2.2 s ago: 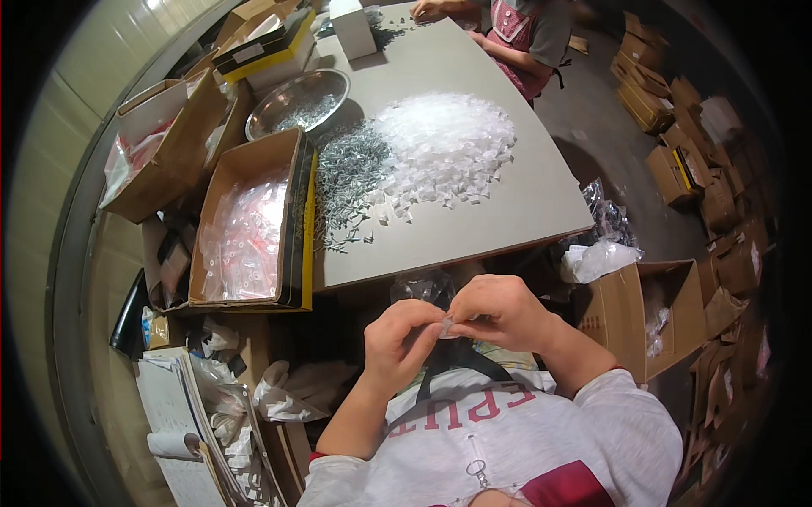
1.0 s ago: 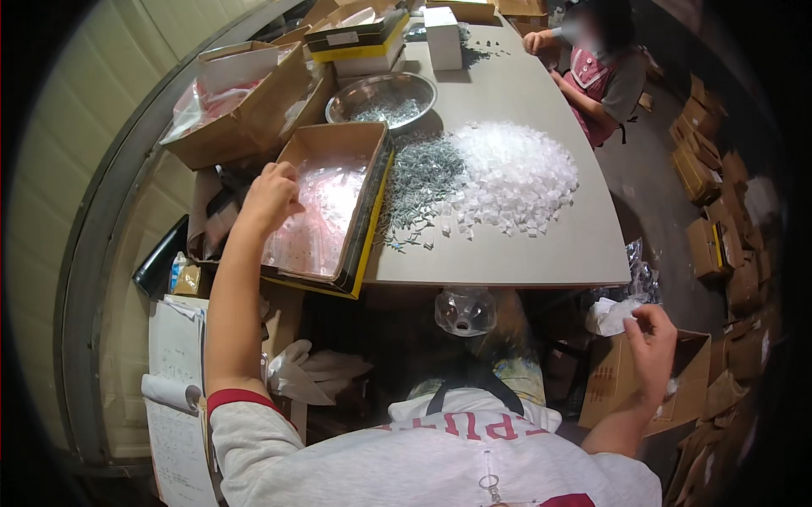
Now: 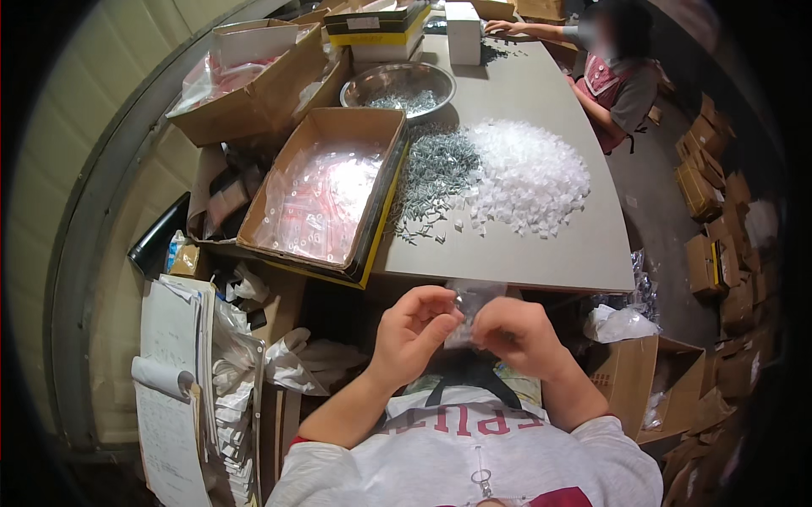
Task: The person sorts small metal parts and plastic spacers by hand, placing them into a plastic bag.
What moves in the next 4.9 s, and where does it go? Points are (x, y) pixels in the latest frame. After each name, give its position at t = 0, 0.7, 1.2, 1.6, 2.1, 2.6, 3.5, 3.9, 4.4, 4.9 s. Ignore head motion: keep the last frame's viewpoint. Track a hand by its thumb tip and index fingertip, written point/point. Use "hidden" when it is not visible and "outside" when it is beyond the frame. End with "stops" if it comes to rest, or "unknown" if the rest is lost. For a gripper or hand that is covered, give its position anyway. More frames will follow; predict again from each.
small clear zip bag: (462, 319) (460, 329) (461, 334) (447, 336) (435, 309) (456, 337) hidden hidden hidden hidden
left hand: (463, 330)/(462, 312) (459, 333)/(459, 339) (465, 342)/(454, 346) (435, 309)/(447, 320) (439, 320)/(411, 288) (463, 352)/(457, 338) (494, 339)/(486, 324) stops
right hand: (482, 343)/(479, 334) (482, 336)/(488, 319) (480, 341)/(469, 333) (467, 375)/(458, 364) (473, 333)/(452, 324) (433, 237)/(438, 231) (435, 234)/(428, 226) (439, 244)/(424, 216) (445, 252)/(445, 244) (417, 248)/(413, 234)

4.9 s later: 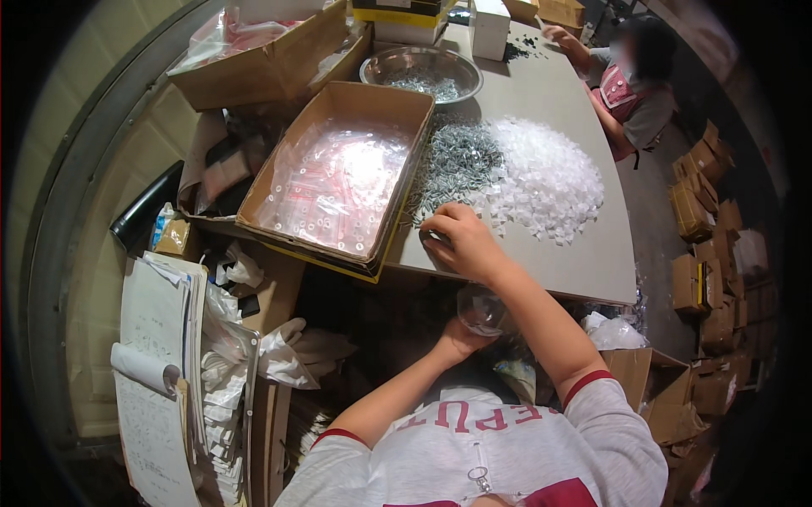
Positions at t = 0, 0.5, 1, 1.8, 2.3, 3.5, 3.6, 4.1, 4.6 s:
right hand: (430, 243)/(427, 228) (439, 246)/(440, 237) (498, 232)/(500, 211) (486, 296)/(483, 281) (544, 254)/(533, 231) (498, 240)/(504, 229) (497, 249)/(502, 240) (501, 268)/(495, 256) (503, 289)/(500, 283)

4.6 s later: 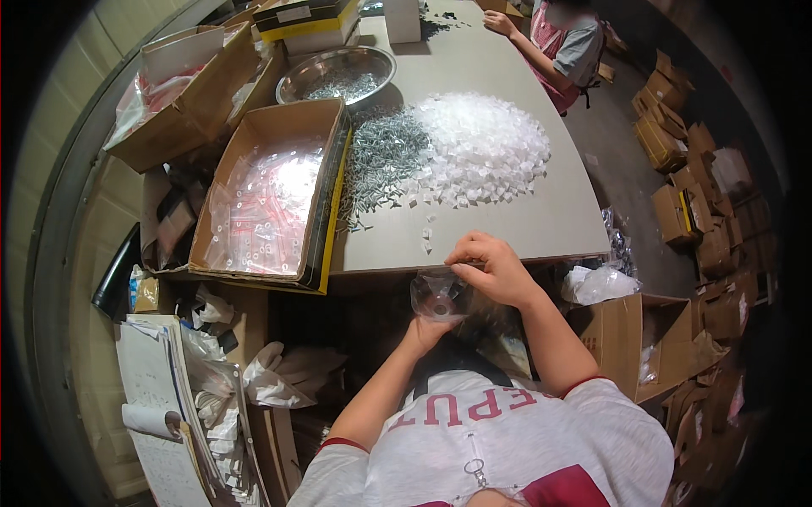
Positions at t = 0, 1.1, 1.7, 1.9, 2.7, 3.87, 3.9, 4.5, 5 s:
small clear zip bag: hidden hidden hidden (265, 195) (407, 316) (394, 345) (391, 339) (408, 325) hidden
left hand: (462, 319)/(455, 296) (440, 351)/(434, 350) (269, 211)/(277, 202) (261, 194)/(258, 189) (425, 327)/(428, 324) (369, 303)/(371, 332) (371, 303)/(368, 328) (427, 334)/(411, 319) (471, 323)/(462, 309)
right hand: (457, 270)/(453, 265) (463, 357)/(467, 348) (686, 302)/(688, 317) (620, 284)/(627, 287) (438, 331)/(429, 320) (443, 369)/(415, 359) (443, 364)/(415, 354) (415, 222)/(410, 208) (371, 234)/(369, 191)

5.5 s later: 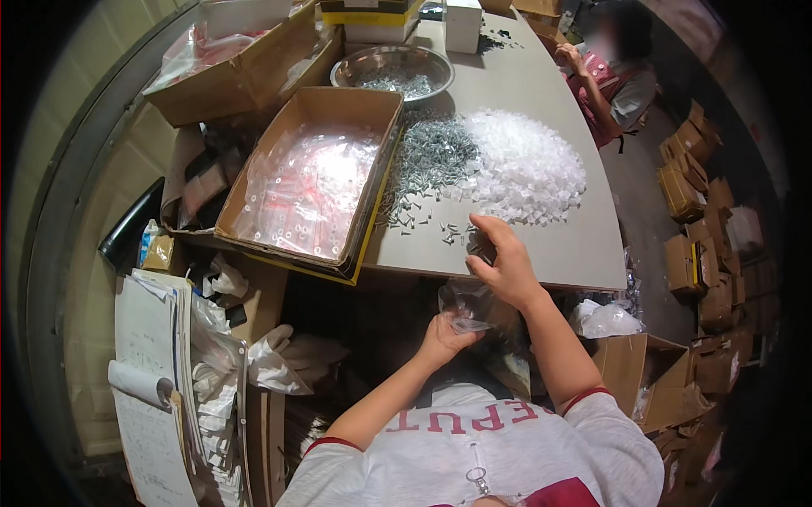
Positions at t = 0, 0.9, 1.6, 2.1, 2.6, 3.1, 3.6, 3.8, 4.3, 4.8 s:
right hand: (475, 258)/(475, 217) (469, 265)/(469, 252) (464, 226)/(453, 217) (471, 232)/(470, 229) (459, 242)/(451, 234) (502, 258)/(493, 245) (492, 239)/(490, 221) (479, 238)/(486, 221) (480, 273)/(474, 260) (479, 225)/(484, 206)

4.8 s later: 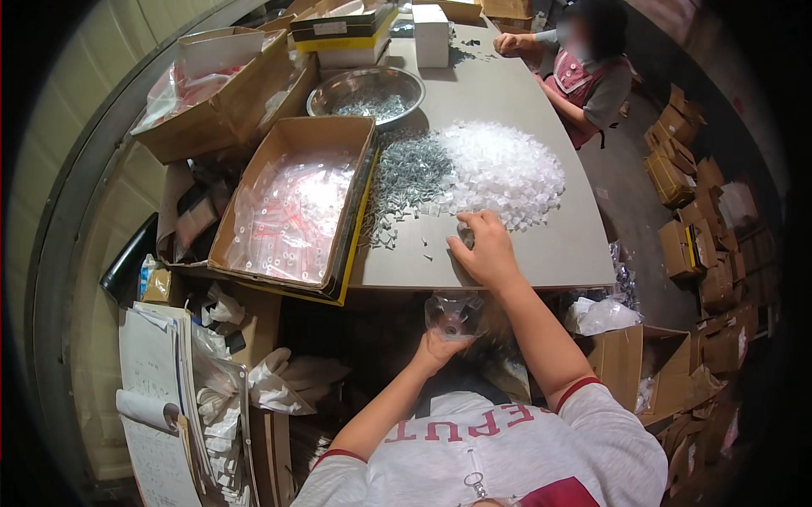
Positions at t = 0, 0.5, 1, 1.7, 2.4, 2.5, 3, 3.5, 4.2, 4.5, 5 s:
small clear zip bag: hidden hidden hidden hidden hidden hidden hidden (418, 369) (459, 356) (512, 321) (642, 321)
left hand: (470, 341)/(462, 317) (470, 338)/(461, 322) (472, 340)/(461, 319) (470, 339)/(460, 316) (471, 333)/(462, 318) (472, 330)/(465, 314) (465, 341)/(463, 319) (447, 390)/(446, 348) (450, 346)/(447, 345) (431, 304)/(429, 301) (311, 174)/(308, 173)
right hand: (458, 237)/(462, 217) (457, 280)/(448, 271) (519, 248)/(502, 228) (464, 255)/(472, 236) (458, 278)/(460, 266) (457, 297)/(457, 286) (465, 288)/(465, 282) (435, 372)/(431, 363) (469, 355)/(472, 348) (535, 332)/(543, 327) (659, 314)/(663, 331)

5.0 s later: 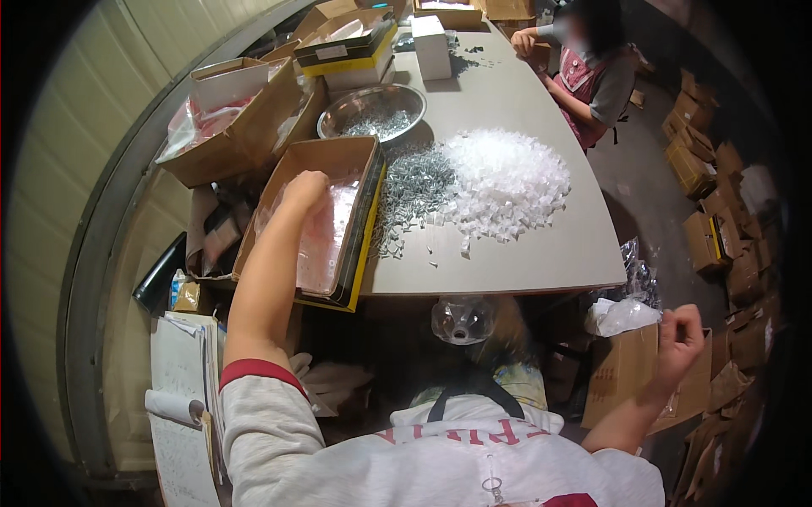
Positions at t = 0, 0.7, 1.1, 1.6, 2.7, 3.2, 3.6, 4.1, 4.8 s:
small clear zip bag: hidden (422, 301) (424, 321) (423, 329) (405, 358) (413, 341) hidden hidden hidden
left hand: (323, 193)/(321, 192) (418, 304)/(395, 278) (426, 333)/(437, 330) (432, 335)/(438, 335) (377, 315)/(386, 350) (432, 347)/(417, 340) (483, 350)/(479, 339) stops
right hand: (667, 311)/(672, 328) (438, 316)/(432, 305) (448, 344)/(435, 333) (445, 342)/(441, 329) (442, 385)/(419, 375) (432, 298)/(412, 286) (415, 260)/(409, 249) (420, 277)/(417, 267) (450, 294)/(441, 290)

